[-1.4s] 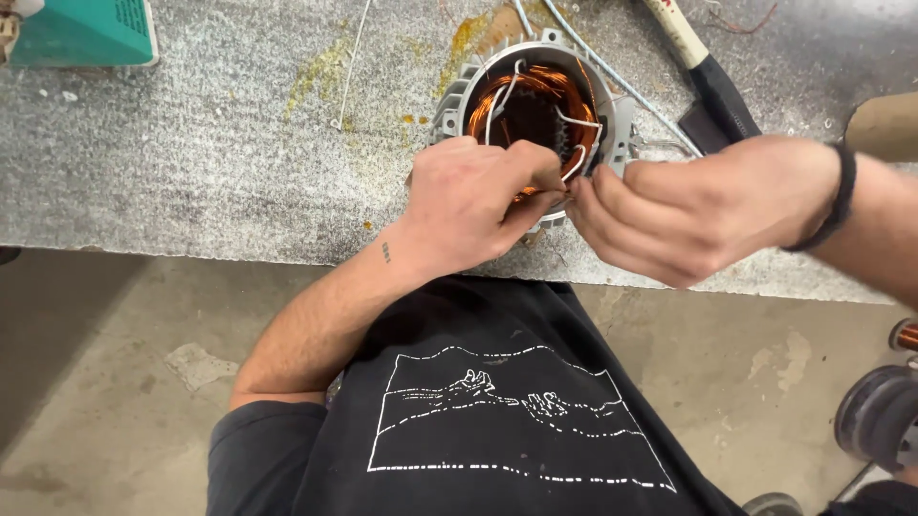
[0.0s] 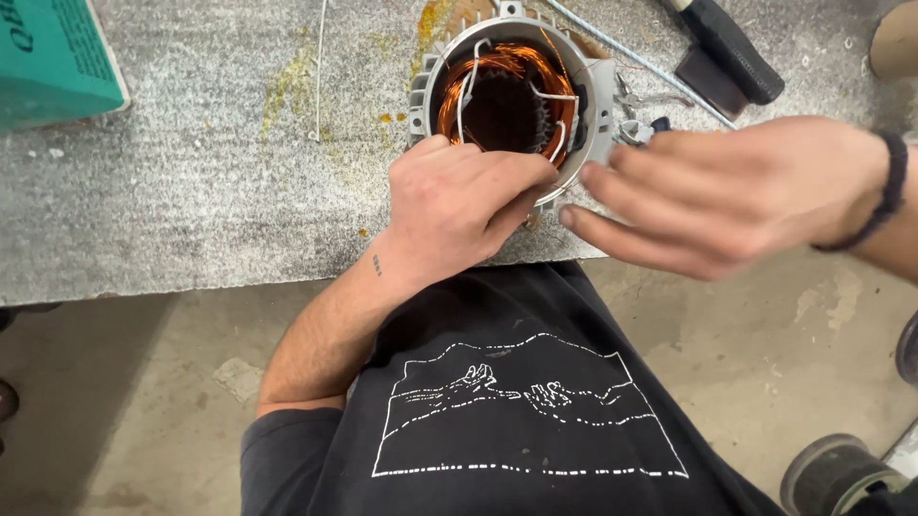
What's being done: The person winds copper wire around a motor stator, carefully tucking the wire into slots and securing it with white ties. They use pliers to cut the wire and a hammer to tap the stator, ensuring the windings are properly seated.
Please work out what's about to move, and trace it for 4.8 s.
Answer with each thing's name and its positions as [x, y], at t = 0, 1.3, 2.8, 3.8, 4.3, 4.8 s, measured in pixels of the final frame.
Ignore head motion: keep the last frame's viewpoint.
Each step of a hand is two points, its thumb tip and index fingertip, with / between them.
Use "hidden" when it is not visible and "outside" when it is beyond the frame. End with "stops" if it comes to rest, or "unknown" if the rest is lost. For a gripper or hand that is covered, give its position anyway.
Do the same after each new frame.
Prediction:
copper wire leads with white sleeves: [554, 178] [553, 190] [570, 192] [554, 206] [563, 201] [567, 204]
left hand: [543, 189]/[547, 174] [541, 200]/[543, 189] [539, 197]/[563, 176] [524, 198]/[546, 182] [533, 203]/[558, 177] [541, 199]/[561, 179]
right hand: [629, 192]/[577, 188] [631, 213]/[578, 208] [596, 229]/[588, 186] [625, 275]/[600, 226] [580, 221]/[570, 198] [603, 236]/[581, 197]

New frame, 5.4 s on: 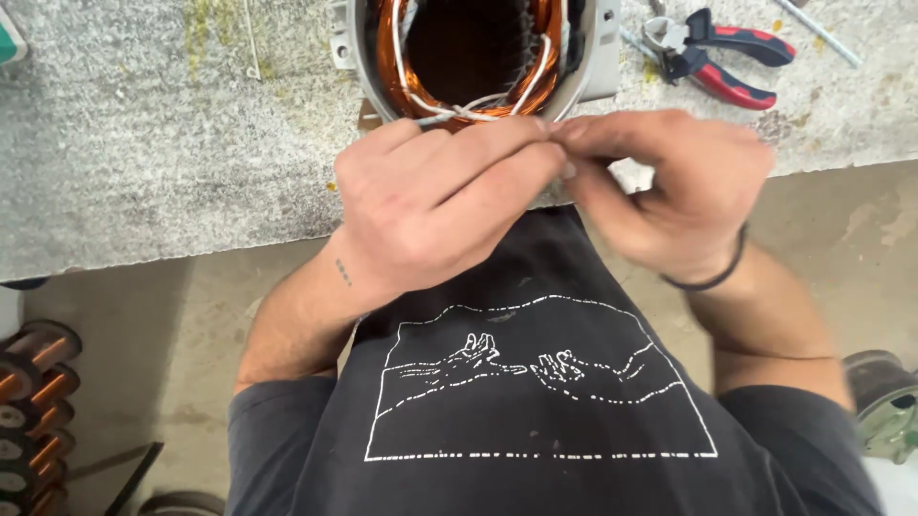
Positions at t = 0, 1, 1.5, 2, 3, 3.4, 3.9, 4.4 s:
copper wire leads with white sleeves: [554, 135] [555, 145] [565, 151] [553, 133] [544, 138] [537, 151] [527, 150] [553, 129]
left hand: [536, 165]/[553, 150] [556, 173]/[559, 147] [537, 165]/[559, 150] [528, 138]/[546, 128] [516, 151]/[519, 148] [516, 153]/[517, 145] [509, 148]/[509, 140] [510, 150]/[507, 146]
right hand: [563, 146]/[584, 122] [557, 148]/[582, 155] [559, 149]/[586, 158] [570, 152]/[580, 114] [621, 191]/[622, 151] [581, 165]/[564, 134] [577, 163]/[543, 152] [578, 149]/[562, 101]

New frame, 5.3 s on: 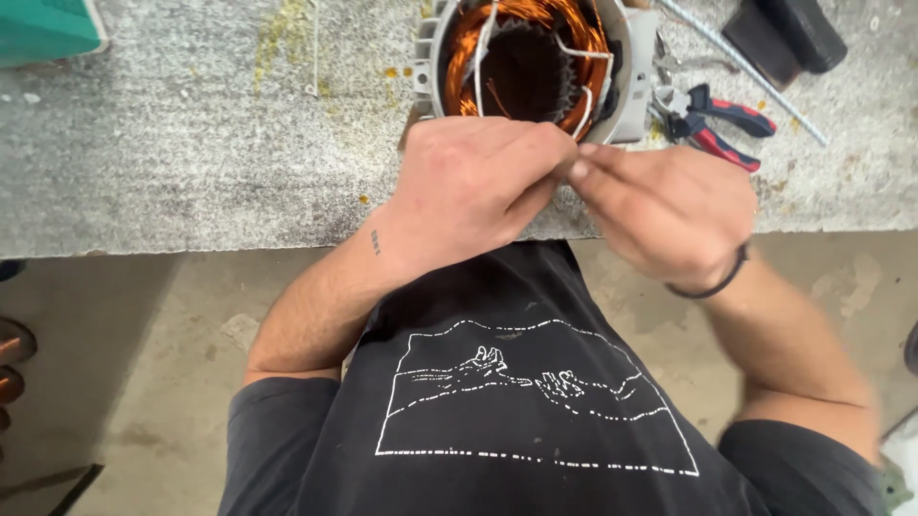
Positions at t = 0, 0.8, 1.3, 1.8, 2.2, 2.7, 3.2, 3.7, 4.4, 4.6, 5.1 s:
copper wire leads with white sleeves: [577, 155] [578, 161] [544, 163] [546, 158] [536, 147] [550, 159] [573, 138] [563, 165] [561, 147] [558, 148] [562, 154]
left hand: [566, 164]/[560, 159] [556, 168]/[554, 157] [538, 169]/[539, 141] [536, 163]/[531, 141] [535, 169]/[544, 132] [544, 183]/[562, 137] [547, 159]/[561, 140] [547, 162]/[567, 146] [552, 159]/[531, 156] [548, 162]/[524, 160] [551, 168]/[541, 159]
right hand: [588, 169]/[582, 154] [597, 195]/[602, 163] [612, 159]/[567, 143] [574, 206]/[560, 157] [604, 170]/[568, 144] [605, 234]/[563, 229] [596, 167]/[594, 131] [578, 202]/[569, 200] [602, 162]/[573, 141] [596, 153]/[563, 141] [632, 216]/[596, 218]

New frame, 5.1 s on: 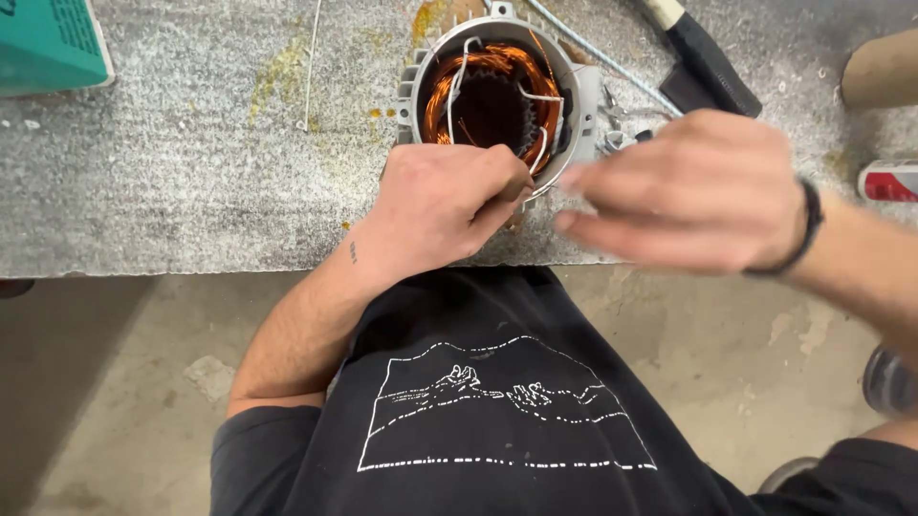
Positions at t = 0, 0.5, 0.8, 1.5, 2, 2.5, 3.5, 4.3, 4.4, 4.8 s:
copper wire leads with white sleeves: [531, 183] [541, 185] [527, 201] [540, 183] [537, 186] [530, 186] [518, 185] [515, 180] [498, 185] [522, 189]
left hand: [521, 196]/[514, 187] [522, 191]/[516, 187] [521, 186]/[521, 180] [521, 194]/[524, 185] [526, 192]/[526, 184] [517, 191]/[522, 166] [514, 189]/[519, 167] [533, 233]/[544, 218] [527, 238]/[551, 221] [484, 229]/[500, 193]
right hand: [589, 233]/[560, 233] [554, 200]/[566, 167] [546, 217]/[541, 211] [565, 192]/[564, 176] [557, 212]/[553, 181] [566, 188]/[548, 172] [565, 198]/[546, 196] [524, 170]/[534, 155] [506, 188]/[518, 169] [531, 255]/[551, 212]

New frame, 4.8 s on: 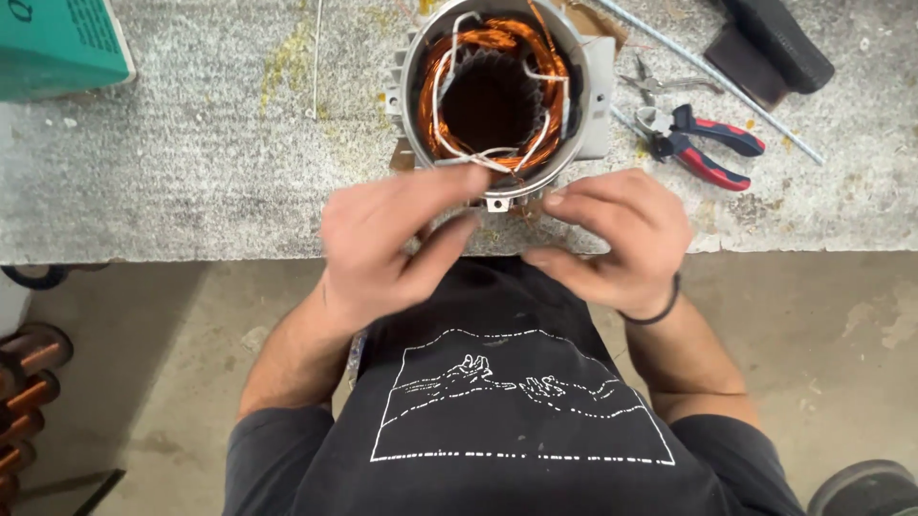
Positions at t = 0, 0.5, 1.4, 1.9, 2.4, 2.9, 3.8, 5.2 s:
copper wire leads with white sleeves: [511, 175] [510, 179] [508, 177] [484, 170] [515, 178] [502, 172] [511, 179] [506, 170]
left hand: [476, 219]/[484, 182] [497, 191]/[493, 179] [492, 199]/[492, 187] [497, 216]/[517, 206] [513, 187]/[514, 153] [522, 221]/[510, 213] [495, 187]/[492, 174] [488, 212]/[480, 203]
right hand: [531, 242]/[550, 197] [517, 193]/[531, 174] [546, 176]/[556, 163] [493, 180]/[502, 163] [515, 228]/[529, 225] [507, 151]/[515, 134] [547, 178]/[569, 166] [524, 143]/[537, 135]

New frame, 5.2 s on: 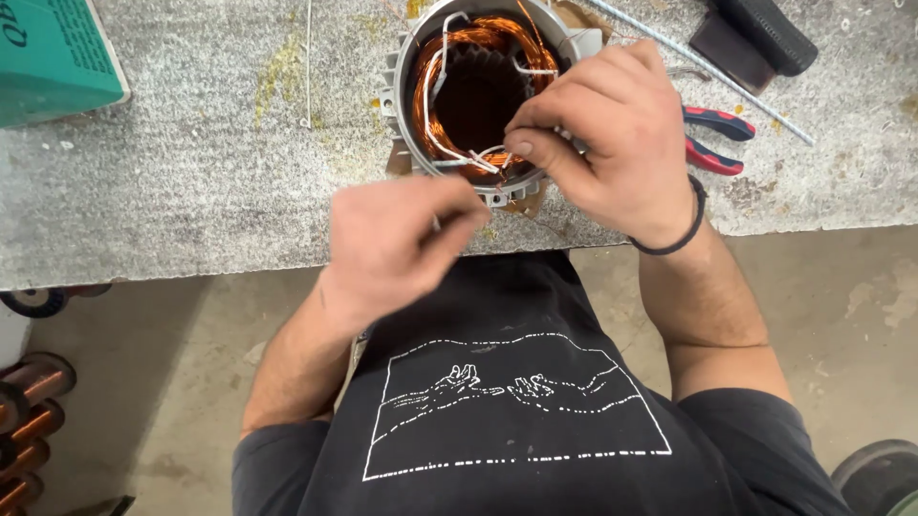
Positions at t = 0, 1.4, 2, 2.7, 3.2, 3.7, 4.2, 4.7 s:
copper wire leads with white sleeves: [501, 169] [521, 172] [505, 159] [521, 178] [485, 165] [513, 172] [498, 165] [508, 161]
left hand: [484, 211]/[475, 202] [532, 175]/[521, 149] [505, 216]/[492, 187] [514, 192]/[523, 138] [501, 226]/[529, 213] [501, 188]/[533, 141] [474, 189]/[480, 165] [497, 176]/[499, 142]
right hand: [518, 141]/[531, 133] [522, 215]/[513, 214] [520, 133]/[540, 126] [509, 229]/[542, 193] [499, 174]/[512, 160] [488, 232]/[521, 195] [553, 193]/[569, 182] [577, 161]/[581, 163]

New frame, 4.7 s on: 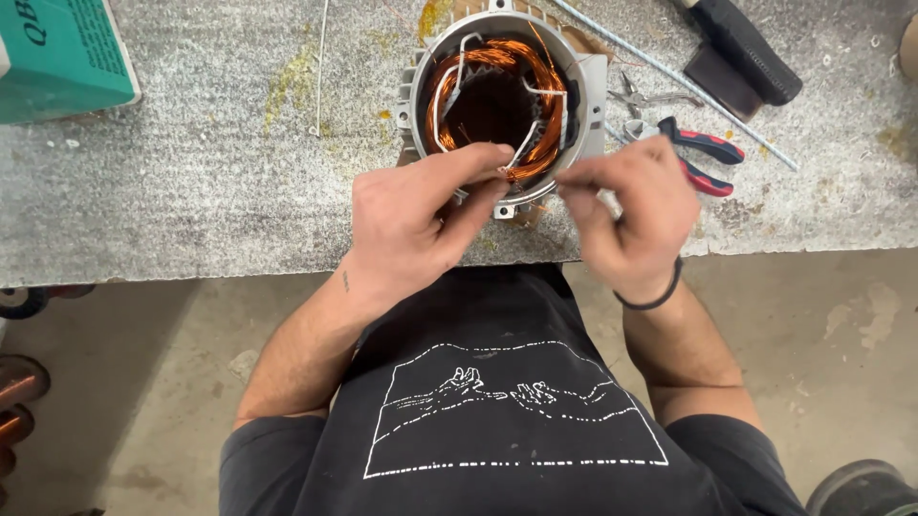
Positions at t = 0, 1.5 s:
left hand: [500, 185]/[504, 152] [495, 212]/[511, 205]
right hand: [576, 173]/[581, 175] [514, 195]/[530, 181]

